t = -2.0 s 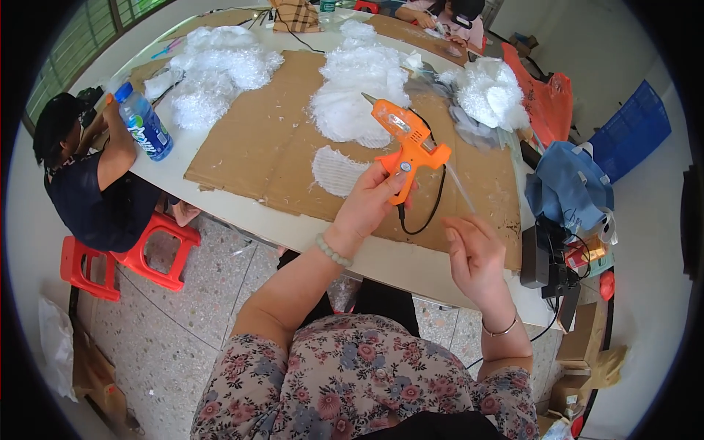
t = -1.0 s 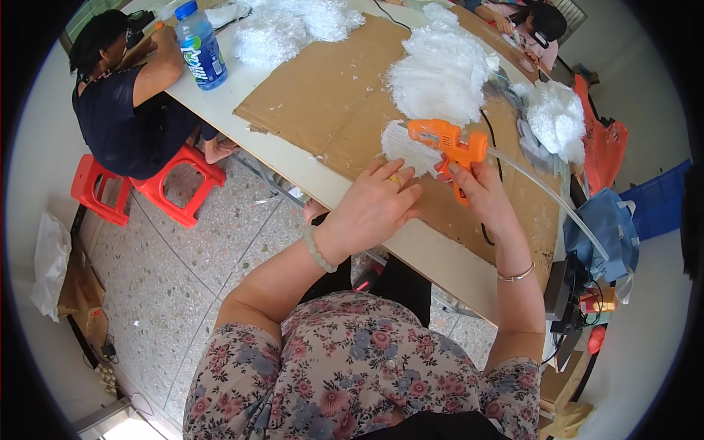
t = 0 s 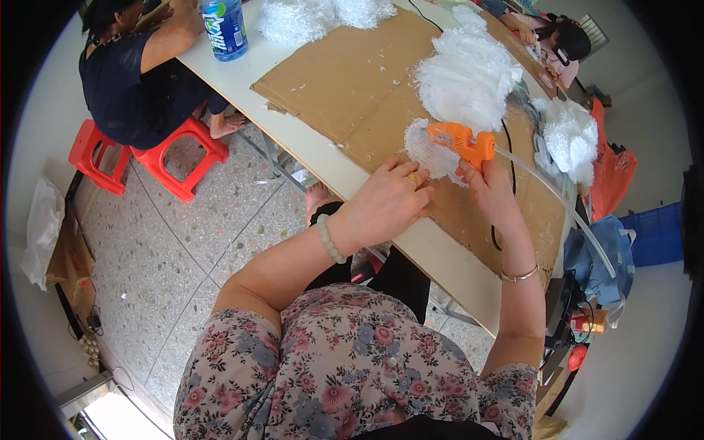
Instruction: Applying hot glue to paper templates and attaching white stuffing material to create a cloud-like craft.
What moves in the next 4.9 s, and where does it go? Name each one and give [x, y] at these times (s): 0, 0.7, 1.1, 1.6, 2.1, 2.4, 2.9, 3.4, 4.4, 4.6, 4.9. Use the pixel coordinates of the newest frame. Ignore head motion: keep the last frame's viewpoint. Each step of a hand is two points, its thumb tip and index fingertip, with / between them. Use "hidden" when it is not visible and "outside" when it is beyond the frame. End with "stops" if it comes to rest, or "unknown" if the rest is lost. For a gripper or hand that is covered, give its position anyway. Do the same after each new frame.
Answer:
orange hot glue gun: [466, 143] [463, 146] [466, 142] [467, 153] [495, 147] [492, 147] [485, 145] [482, 146] [482, 146] [489, 145] [488, 144]
left hand: [422, 213]/[427, 193] [422, 210]/[425, 193] [420, 211]/[425, 192] [419, 209]/[424, 191] [385, 121]/[391, 119] [394, 111]/[399, 110] [406, 121]/[410, 123] [407, 120]/[418, 127] [406, 116]/[418, 121] [406, 102]/[416, 104] [409, 118]/[405, 113]
right hand: [465, 161]/[465, 170] [464, 163]/[467, 177] [465, 158]/[469, 172] [468, 175]/[469, 181] [490, 159]/[473, 157] [488, 158]/[472, 153] [480, 155]/[464, 150] [478, 156]/[460, 150] [477, 156]/[458, 149] [484, 155]/[465, 149] [482, 162]/[471, 163]

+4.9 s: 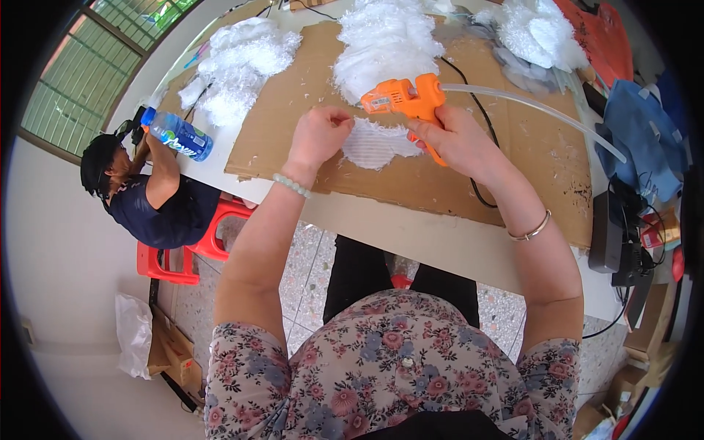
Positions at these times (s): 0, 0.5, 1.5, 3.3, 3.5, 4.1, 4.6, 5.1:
orange hot glue gun: [411, 100] [393, 121] [394, 119] [394, 122] [390, 125] [394, 129] [416, 120] [439, 121]
left hand: [347, 123]/[345, 120] [342, 121]/[342, 122] [346, 123]/[347, 123] [336, 148]/[337, 144] [341, 146]/[341, 144] [344, 139]/[344, 139] [328, 155]/[328, 145] [374, 175]/[374, 173]
right hand: [411, 123]/[412, 128] [401, 146]/[417, 144] [398, 142]/[421, 146] [403, 145]/[420, 150] [399, 147]/[418, 152] [404, 149]/[425, 157] [424, 139]/[439, 149] [451, 143]/[455, 141]

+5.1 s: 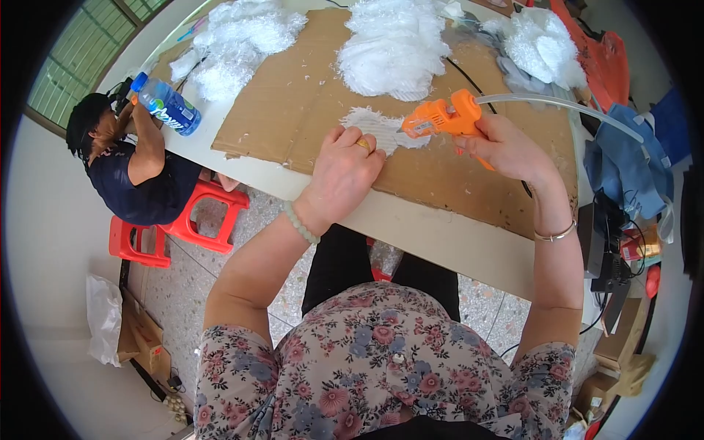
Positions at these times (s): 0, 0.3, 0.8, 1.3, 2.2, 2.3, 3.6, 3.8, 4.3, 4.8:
orange hot glue gun: [447, 118] [439, 125] [438, 126] [437, 127] [431, 133] [430, 133] [405, 124] [404, 122] [441, 122] [449, 125]
left hand: [373, 163]/[374, 161] [371, 162]/[374, 158] [369, 157]/[374, 153] [355, 127]/[370, 118] [352, 124]/[371, 117] [351, 124]/[371, 116] [359, 115]/[378, 113] [349, 97]/[364, 96] [332, 132]/[334, 121] [343, 156]/[339, 148]
right hand: [457, 140]/[458, 139] [452, 150]/[457, 149] [451, 149]/[460, 150] [450, 149]/[462, 157] [449, 156]/[454, 153] [448, 155]/[456, 153] [416, 148]/[440, 149] [415, 146]/[438, 146] [454, 150]/[449, 141] [463, 153]/[457, 144]

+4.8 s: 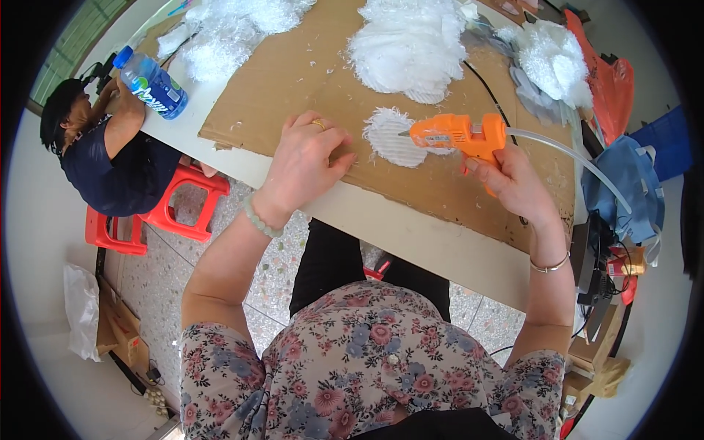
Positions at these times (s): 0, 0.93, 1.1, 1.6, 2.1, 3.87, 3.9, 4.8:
orange hot glue gun: [464, 134] [465, 82] [443, 74] [426, 80] [431, 78] [421, 82] stops
left hand: [346, 155]/[344, 145] [353, 122]/[351, 122] [353, 121]/[349, 123] [359, 114]/[356, 120] [357, 112]/[360, 107] [352, 153]/[367, 145] [355, 154]/[369, 146] [373, 137]/[377, 134]
right hand: [476, 165]/[469, 154] [456, 102]/[444, 100] [432, 98]/[423, 99] [418, 97]/[404, 100] [425, 92]/[409, 95] [415, 99]/[400, 101] stops

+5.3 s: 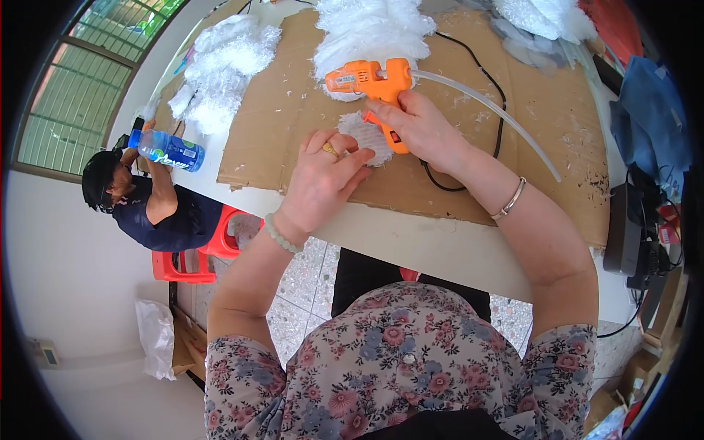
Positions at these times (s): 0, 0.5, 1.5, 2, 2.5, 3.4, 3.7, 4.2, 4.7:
orange hot glue gun: [375, 82] [371, 84] [386, 61] [384, 73] [384, 75] [382, 76] [382, 76] [382, 80] [375, 70]
left hand: [361, 167]/[365, 157] [362, 165]/[364, 162] [354, 147]/[358, 137] [371, 162]/[372, 152] [354, 141]/[353, 132] [354, 132]/[352, 122] [326, 138]/[323, 127] [352, 168]/[350, 143] [322, 151]/[320, 141]
right hand: [371, 104]/[368, 110] [366, 105]/[368, 114] [379, 81]/[375, 88] [378, 89]/[373, 95] [379, 94]/[375, 100] [376, 94]/[374, 101] [376, 95]/[375, 102] [376, 97]/[373, 101] [379, 89]/[379, 96]

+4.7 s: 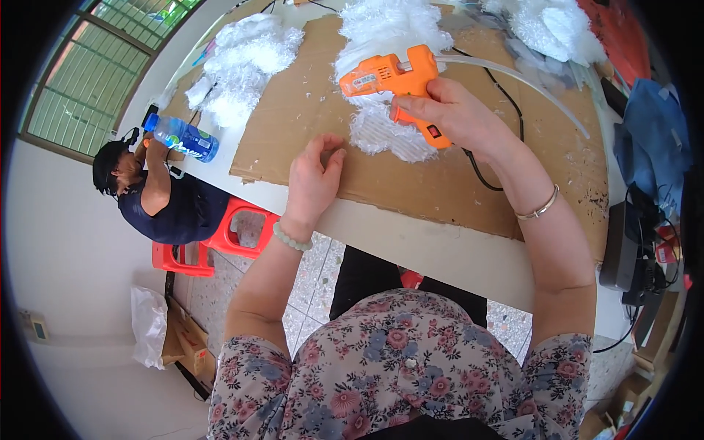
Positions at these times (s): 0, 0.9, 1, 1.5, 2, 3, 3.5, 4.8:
orange hot glue gun: [397, 79] [396, 115] [397, 115] [397, 114] [399, 114] [417, 77] [427, 63] [485, 85]
left hand: [338, 152]/[337, 142] [351, 139]/[351, 127] [351, 139]/[351, 127] [350, 139]/[351, 128] [350, 139]/[349, 128] [332, 135]/[338, 129] [360, 138]/[360, 139] [356, 121]/[366, 101]
right hand: [400, 97]/[399, 104] [410, 136]/[426, 134] [412, 136]/[429, 135] [411, 135]/[435, 135] [413, 133]/[439, 135] [412, 89]/[409, 96] [422, 75]/[415, 80] [486, 105]/[471, 104]

